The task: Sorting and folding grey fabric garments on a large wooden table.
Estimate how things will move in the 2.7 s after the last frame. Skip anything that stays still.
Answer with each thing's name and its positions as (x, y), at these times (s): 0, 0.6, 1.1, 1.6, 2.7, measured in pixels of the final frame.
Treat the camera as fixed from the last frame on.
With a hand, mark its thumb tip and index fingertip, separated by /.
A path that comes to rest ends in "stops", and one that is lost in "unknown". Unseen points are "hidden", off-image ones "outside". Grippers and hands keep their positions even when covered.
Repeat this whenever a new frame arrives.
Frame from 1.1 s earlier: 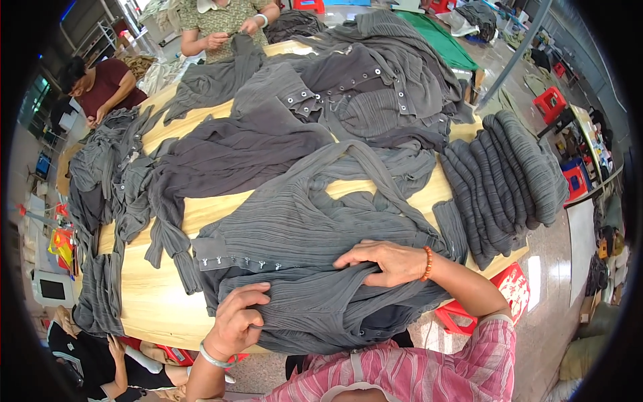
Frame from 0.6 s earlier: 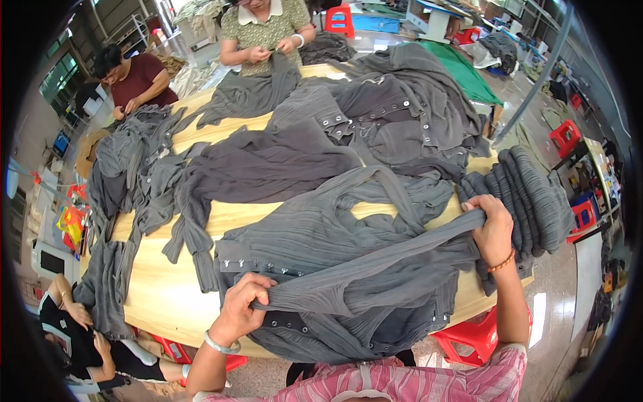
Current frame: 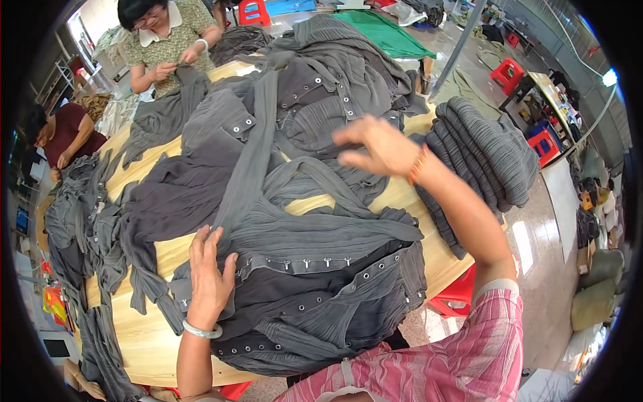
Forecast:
grey ribbed cardigan with metal hooks: (301, 276) (315, 278) (322, 242) (312, 250) (323, 254)
left hand: (231, 257)/(219, 231) (269, 227)/(279, 212) (231, 181)/(233, 174) (245, 323)/(232, 297) (221, 334)/(226, 316)
right hand: (345, 163)/(341, 142) (399, 234)/(387, 222) (377, 148)/(371, 140) (413, 257)/(400, 238) (418, 223)/(421, 218)

